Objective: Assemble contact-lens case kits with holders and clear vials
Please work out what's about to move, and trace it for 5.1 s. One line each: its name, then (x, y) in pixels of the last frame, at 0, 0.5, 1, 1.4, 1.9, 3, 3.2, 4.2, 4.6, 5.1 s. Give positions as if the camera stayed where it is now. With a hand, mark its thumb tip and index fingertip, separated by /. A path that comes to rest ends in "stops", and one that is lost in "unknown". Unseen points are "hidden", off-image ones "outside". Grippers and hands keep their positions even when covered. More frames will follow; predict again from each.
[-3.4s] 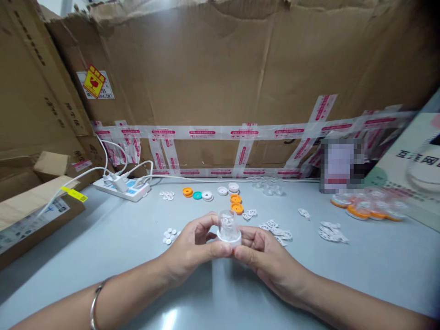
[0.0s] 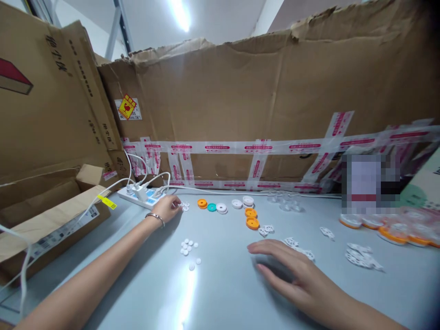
orange round cap: (202, 203) (202, 203) (202, 203) (202, 203) (203, 203) (235, 248) (232, 244) stops
left hand: (183, 202)/(184, 198) (234, 258)/(236, 258) (228, 236)/(228, 236) (205, 199)/(205, 194) (207, 207)/(207, 199) (234, 257)/(241, 244) (233, 249)/(237, 228) (174, 225)/(177, 231) (171, 219)/(174, 222) (166, 224)/(169, 228)
right hand: (263, 269)/(249, 256) (257, 274)/(248, 272) (257, 276)/(248, 275) (260, 280)/(248, 276) unknown

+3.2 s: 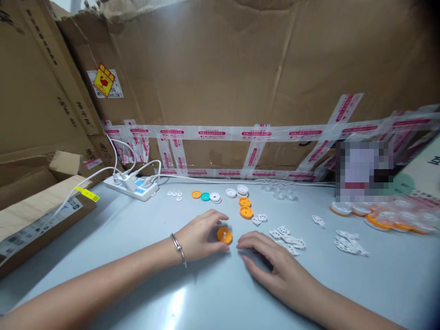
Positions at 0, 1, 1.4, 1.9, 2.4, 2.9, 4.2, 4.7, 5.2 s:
left hand: (226, 241)/(230, 221) (164, 218)/(167, 223) (161, 212)/(163, 214) (155, 217)/(158, 221) (154, 217)/(157, 220) (156, 217)/(158, 220) (206, 231)/(210, 234) (225, 232)/(229, 235) (224, 233)/(228, 235)
right hand: (249, 257)/(238, 253) (246, 261)/(241, 262) (247, 261)/(242, 261) (248, 260)/(243, 261) (247, 261)/(243, 264) (247, 262)/(243, 265) (242, 246)/(235, 235) (228, 241)/(224, 232) (229, 240)/(224, 232)

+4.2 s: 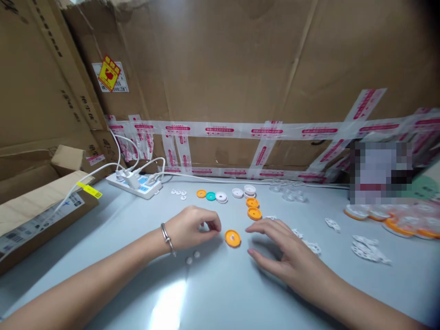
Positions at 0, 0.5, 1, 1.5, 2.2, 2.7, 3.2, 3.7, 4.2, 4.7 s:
small white gear: (197, 255) (197, 255) (197, 255) (197, 255) (197, 255) (197, 255) (197, 255) (208, 251) (219, 248) (231, 244)
left hand: (214, 233)/(218, 236) (234, 234)/(238, 237) (233, 234)/(236, 237) (232, 236)/(236, 231) (228, 238)/(240, 237) (228, 239)/(242, 239) (204, 230)/(211, 234) (198, 250)/(206, 254) (230, 239)/(232, 245) (219, 235)/(223, 243)
right hand: (253, 249)/(245, 237) (237, 243)/(232, 234) (238, 243)/(232, 234) (238, 243)/(232, 234) (241, 241)/(234, 235) (241, 241)/(231, 239) (241, 240)/(234, 238) (241, 244)/(235, 234) (239, 247)/(233, 238) (238, 249)/(234, 238)

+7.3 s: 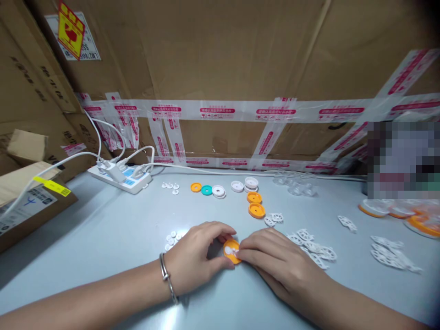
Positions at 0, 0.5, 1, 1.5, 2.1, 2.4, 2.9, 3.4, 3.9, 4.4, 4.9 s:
orange round cap: (232, 251) (233, 252) (234, 253) (240, 251) (242, 253) (243, 244) (245, 247) (245, 247) (246, 246) (248, 248) (250, 248)
small white gear: (228, 250) (228, 250) (229, 251) (234, 251) (235, 252) (237, 243) (238, 246) (239, 247) hidden hidden hidden
small white gear: (236, 252) (237, 253) (238, 254) (245, 251) (247, 252) (248, 243) (251, 246) (251, 246) (252, 245) (252, 246) hidden
white round cap: (237, 186) (237, 186) (237, 186) (237, 186) (237, 186) (237, 186) (239, 184) (235, 229) (235, 233) (240, 239) (245, 245)
left hand: (235, 264)/(237, 238) (235, 263)/(237, 240) (234, 263)/(238, 240) (241, 264)/(237, 235) (241, 263)/(241, 239) (231, 216)/(230, 204) (248, 185)/(246, 178) (233, 230)/(237, 210) (237, 232)/(239, 225) (243, 249)/(246, 229) (242, 251)/(247, 234)
right hand: (249, 257)/(236, 260) (249, 257)/(237, 257) (250, 243)/(241, 232) (241, 263)/(238, 239) (241, 270)/(234, 236) (243, 256)/(236, 229) (243, 264)/(236, 230) (243, 259)/(231, 227) (243, 260)/(238, 233) (241, 261)/(240, 238) (242, 265)/(247, 238)

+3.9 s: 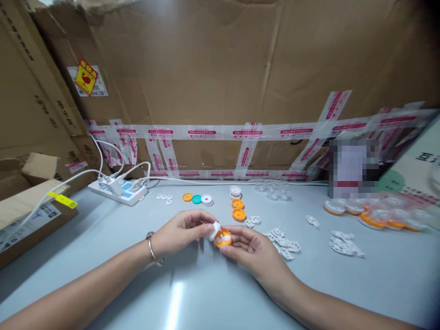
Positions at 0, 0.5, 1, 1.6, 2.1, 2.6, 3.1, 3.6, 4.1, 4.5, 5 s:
orange round cap: (223, 239) (224, 241) (226, 241) (227, 245) (227, 250) (219, 250) hidden hidden hidden (214, 254) (214, 254)
white round cap: (214, 230) (217, 233) (221, 238) (221, 242) (221, 247) (213, 245) (211, 242) (213, 248) stops
white lens holder stem: (313, 221) (313, 221) (313, 221) (313, 221) (313, 221) (313, 221) (313, 221) (311, 219) (231, 239) (223, 233) (224, 238)
left hand: (216, 229)/(219, 225) (219, 240)/(224, 227) (220, 244)/(225, 231) (221, 250)/(224, 239) (224, 258)/(227, 241) (212, 258)/(223, 244) (210, 249)/(223, 231) (215, 256)/(219, 222) (222, 252)/(225, 243) (213, 238)/(216, 242) (213, 241)/(217, 245)
right hand: (219, 248)/(218, 231) (217, 250)/(220, 235) (218, 253)/(226, 235) (217, 256)/(230, 245) (218, 262)/(231, 250) (217, 256)/(228, 237) (305, 212)/(305, 208) (313, 222)/(310, 220) (226, 240)/(227, 228) (252, 221)/(249, 215) (252, 209)/(249, 213)

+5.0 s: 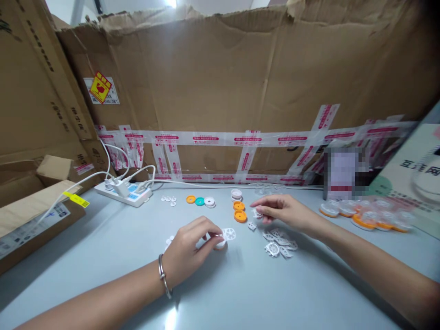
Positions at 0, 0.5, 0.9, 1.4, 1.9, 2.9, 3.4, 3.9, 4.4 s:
white slotted lens basket: (258, 214) (234, 236) (233, 241) (235, 243) (232, 241) (233, 236) stops
left hand: (219, 237)/(223, 240) (222, 241)/(225, 242) (224, 244)/(229, 247) (225, 247)/(230, 250) (224, 244)/(227, 243) (222, 239)/(227, 238) (222, 240)/(225, 239) (219, 236)/(221, 237) (220, 234)/(222, 237)
right hand: (254, 209)/(250, 213) (234, 241)/(227, 231) (230, 248)/(221, 235) (231, 254)/(228, 239) (231, 241)/(226, 235) (231, 240)/(228, 236) (230, 245)/(229, 237) (247, 208)/(245, 206) (248, 232)/(249, 226)

